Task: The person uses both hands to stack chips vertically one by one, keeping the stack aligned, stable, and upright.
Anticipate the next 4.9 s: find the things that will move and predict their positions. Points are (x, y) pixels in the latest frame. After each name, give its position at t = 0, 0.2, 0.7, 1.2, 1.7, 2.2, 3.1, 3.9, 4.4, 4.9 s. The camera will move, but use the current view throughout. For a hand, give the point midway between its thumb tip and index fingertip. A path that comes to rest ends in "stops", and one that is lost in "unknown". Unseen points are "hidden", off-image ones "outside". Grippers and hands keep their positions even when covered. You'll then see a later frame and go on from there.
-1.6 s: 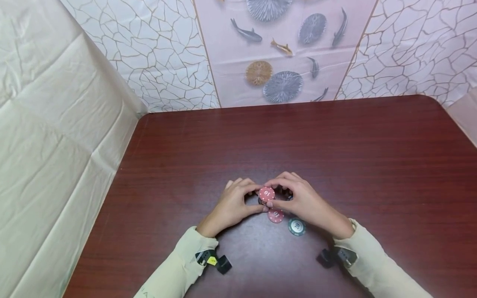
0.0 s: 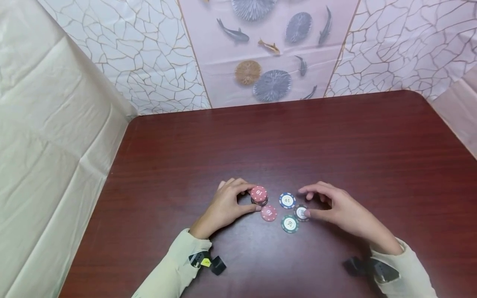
black poker chip: (302, 213) (302, 213) (302, 213) (300, 213) (299, 212) (299, 212) (290, 206) (278, 199) (266, 192) (260, 191)
right hand: (304, 203) (304, 211) (304, 213) (302, 212) (301, 212) (302, 213) (293, 207) (280, 200) (269, 193) (261, 192)

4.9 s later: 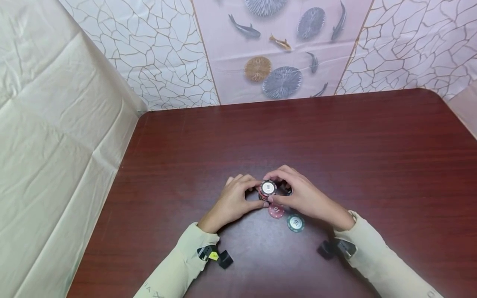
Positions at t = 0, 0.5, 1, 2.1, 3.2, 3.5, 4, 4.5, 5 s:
right hand: (270, 189) (269, 190) (269, 189) (274, 181) (299, 193) (299, 198) (300, 199) (297, 197) (296, 198)

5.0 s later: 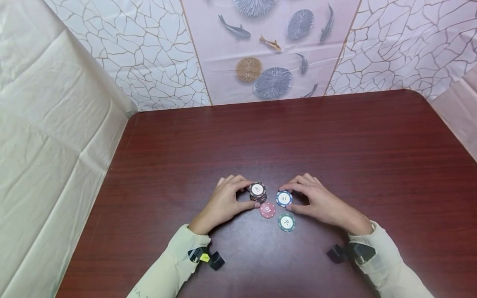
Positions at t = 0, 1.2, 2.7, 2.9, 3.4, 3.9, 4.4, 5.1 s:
blue poker chip: (284, 198) (275, 192) (257, 189) stops
right hand: (287, 198) (279, 192) (260, 189) (260, 189) (261, 189) (261, 190) (273, 189) (288, 217)

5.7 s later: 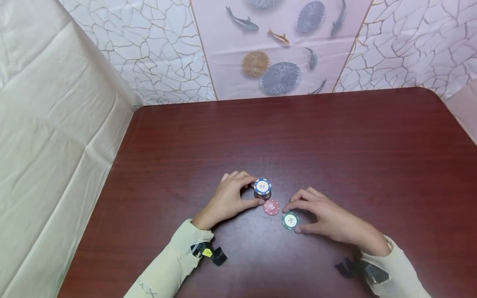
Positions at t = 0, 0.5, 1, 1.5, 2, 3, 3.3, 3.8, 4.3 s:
green poker chip: (291, 220) (290, 220) (290, 220) (289, 221) (283, 214) (270, 193) (265, 188) stops
right hand: (291, 220) (292, 221) (291, 220) (290, 222) (287, 214) (274, 193) (269, 189) stops

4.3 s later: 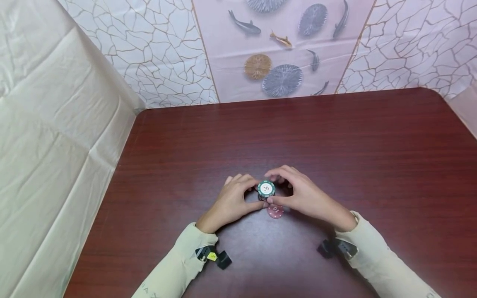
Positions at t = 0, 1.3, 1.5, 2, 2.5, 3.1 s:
red poker chip: (275, 211) (276, 212) (279, 210) (280, 209) (280, 202) (268, 190)
right hand: (270, 188) (282, 211) (284, 210) (283, 207) (283, 201) (271, 189)

